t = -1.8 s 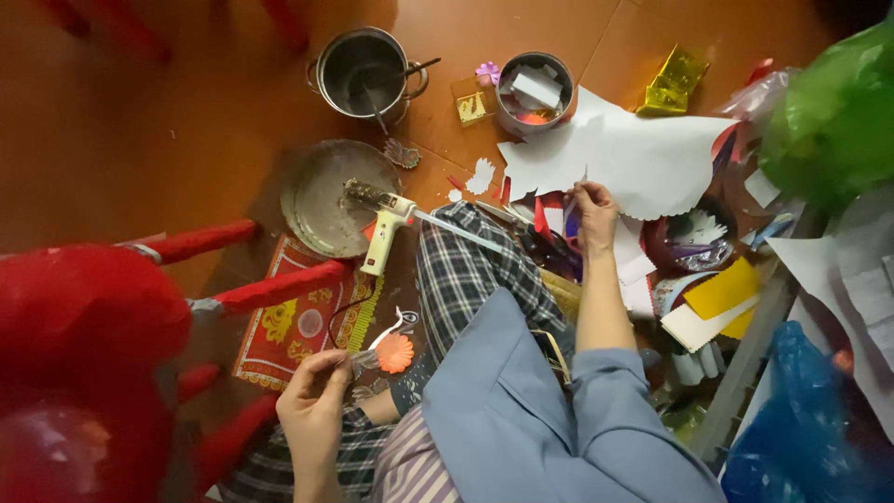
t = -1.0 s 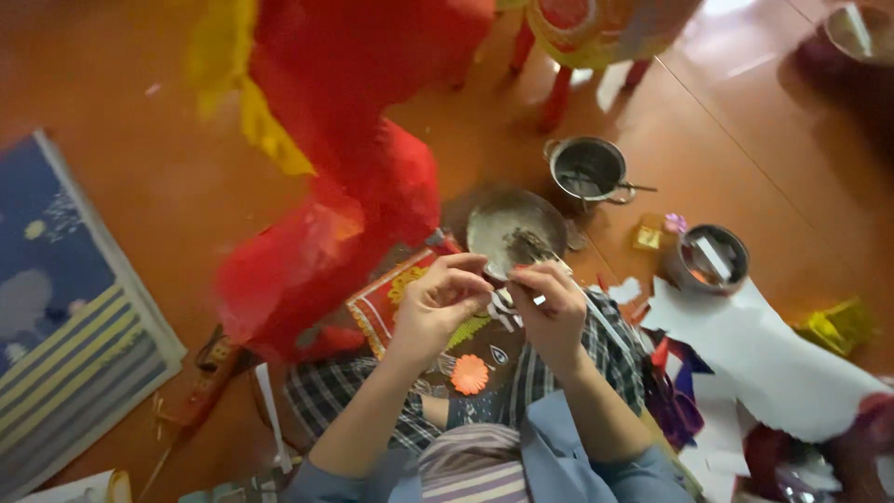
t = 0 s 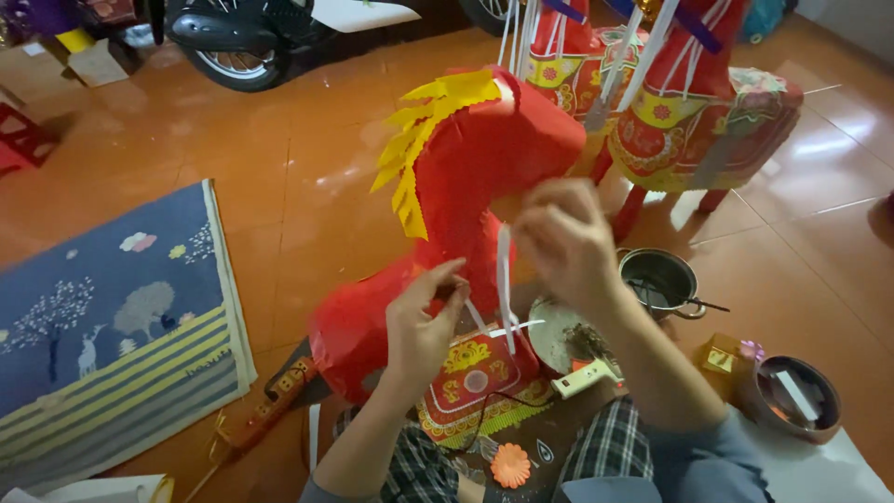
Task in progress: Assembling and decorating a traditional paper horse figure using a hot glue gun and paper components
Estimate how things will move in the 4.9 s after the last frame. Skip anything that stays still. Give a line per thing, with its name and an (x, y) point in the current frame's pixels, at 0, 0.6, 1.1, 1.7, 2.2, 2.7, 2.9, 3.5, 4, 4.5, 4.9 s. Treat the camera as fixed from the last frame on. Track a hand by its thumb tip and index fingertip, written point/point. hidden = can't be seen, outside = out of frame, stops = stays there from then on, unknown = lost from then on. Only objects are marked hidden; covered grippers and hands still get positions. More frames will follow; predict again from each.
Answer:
folded white paper strip: (504, 284) (508, 221) stops
thin white paper strip: (485, 327) (469, 333) (478, 311) (489, 238) (496, 230) (496, 228) (497, 227) stops
patterned leaf-shaped paper cutout with white back: (691, 413) (691, 413) (691, 413) (691, 413) (691, 413) (691, 413) (691, 413) (691, 413) (700, 412) (701, 396) (606, 406)
left hand: (468, 292)/(469, 268) (458, 301)/(456, 279) (452, 270)/(438, 242) (475, 192)/(487, 176) (470, 174)/(487, 159) (483, 169)/(442, 102) (485, 165)/(444, 95) (516, 325)/(515, 312) (485, 478)/(494, 449) (515, 470)/(521, 447) (516, 424)/(525, 412)
right hand: (516, 229)/(518, 229) (497, 162)/(509, 167) (513, 179)/(521, 185) (493, 283)/(481, 299) (499, 272)/(488, 287) (498, 273)/(485, 285) (498, 274)/(485, 289) (591, 418)/(588, 414) (724, 426)/(716, 415) (705, 409)/(703, 402) (569, 410)/(564, 404)

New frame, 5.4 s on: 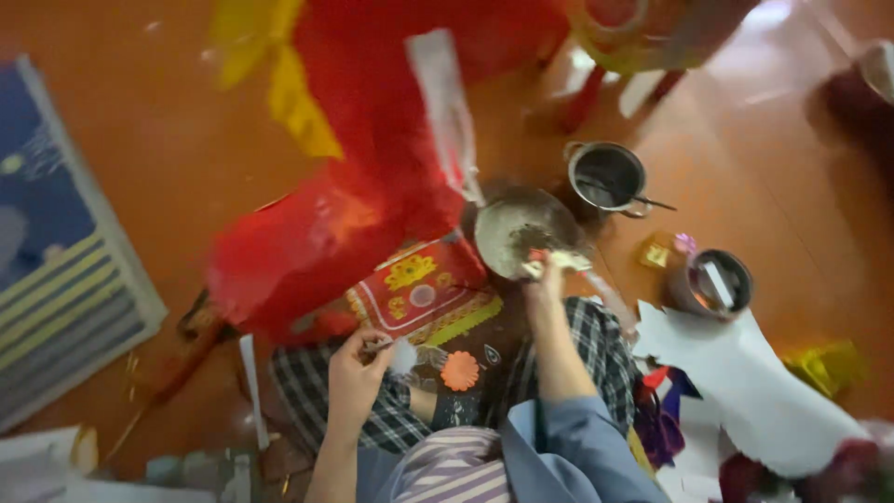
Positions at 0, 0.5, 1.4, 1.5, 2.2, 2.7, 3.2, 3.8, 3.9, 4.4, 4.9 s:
patterned leaf-shaped paper cutout with white back: (401, 356) (376, 302) (386, 314) (382, 313) (408, 201) (438, 61) (421, 48) hidden hidden hidden hidden
cream hot glue gun: (555, 260) (571, 336) (519, 328) (555, 315) (559, 264) stops
left hand: (391, 345)/(390, 347) (350, 322)/(347, 312) (362, 329)/(362, 319) (357, 328)/(359, 318) (371, 234)/(356, 207) (409, 56)/(384, 62) (393, 29)/(376, 39) (379, 292)/(376, 283) (420, 354)/(431, 328) (441, 378)/(447, 346) (448, 383)/(456, 352)
right hand: (545, 250)/(538, 253) (552, 375)/(553, 358) (502, 373)/(502, 361) (531, 365)/(533, 344) (579, 257)/(584, 258) (544, 168)/(575, 90) (434, 66)/outside (647, 291)/(639, 290) (655, 341)/(642, 345) (680, 399)/(679, 396) (700, 442)/(699, 440)

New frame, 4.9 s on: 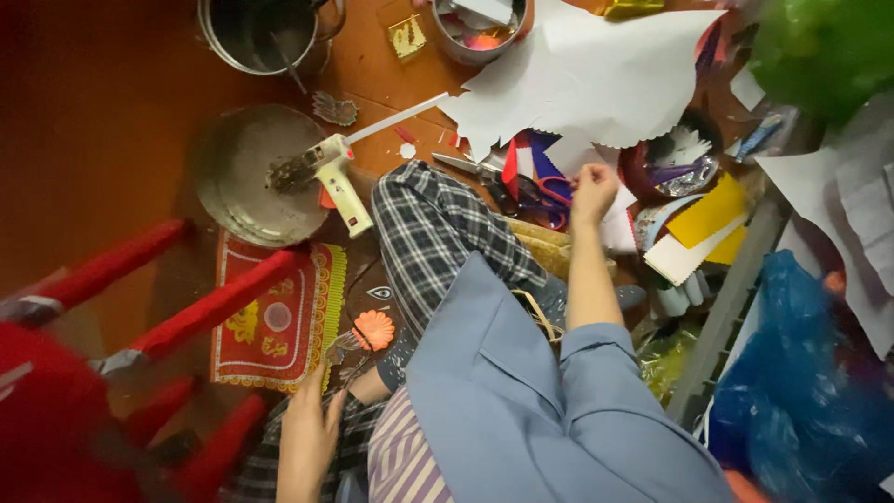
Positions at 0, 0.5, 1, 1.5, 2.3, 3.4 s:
large white scalloped paper sheet: (608, 77) (608, 77) (674, 76) (664, 86) stops
small white paper cutout: hidden hidden hidden hidden (485, 98) (262, 427)
left hand: (342, 393)/(323, 361) (344, 394)/(328, 365) (349, 388)/(331, 358) (356, 385)/(335, 352) (353, 374)/(335, 349) (266, 440)/(265, 425)
right hand: (585, 169)/(583, 168) (554, 128)/(551, 136) (683, 130)/(695, 137) (527, 29)/(525, 16) (510, 86)/(510, 86) (320, 277)/(318, 262)

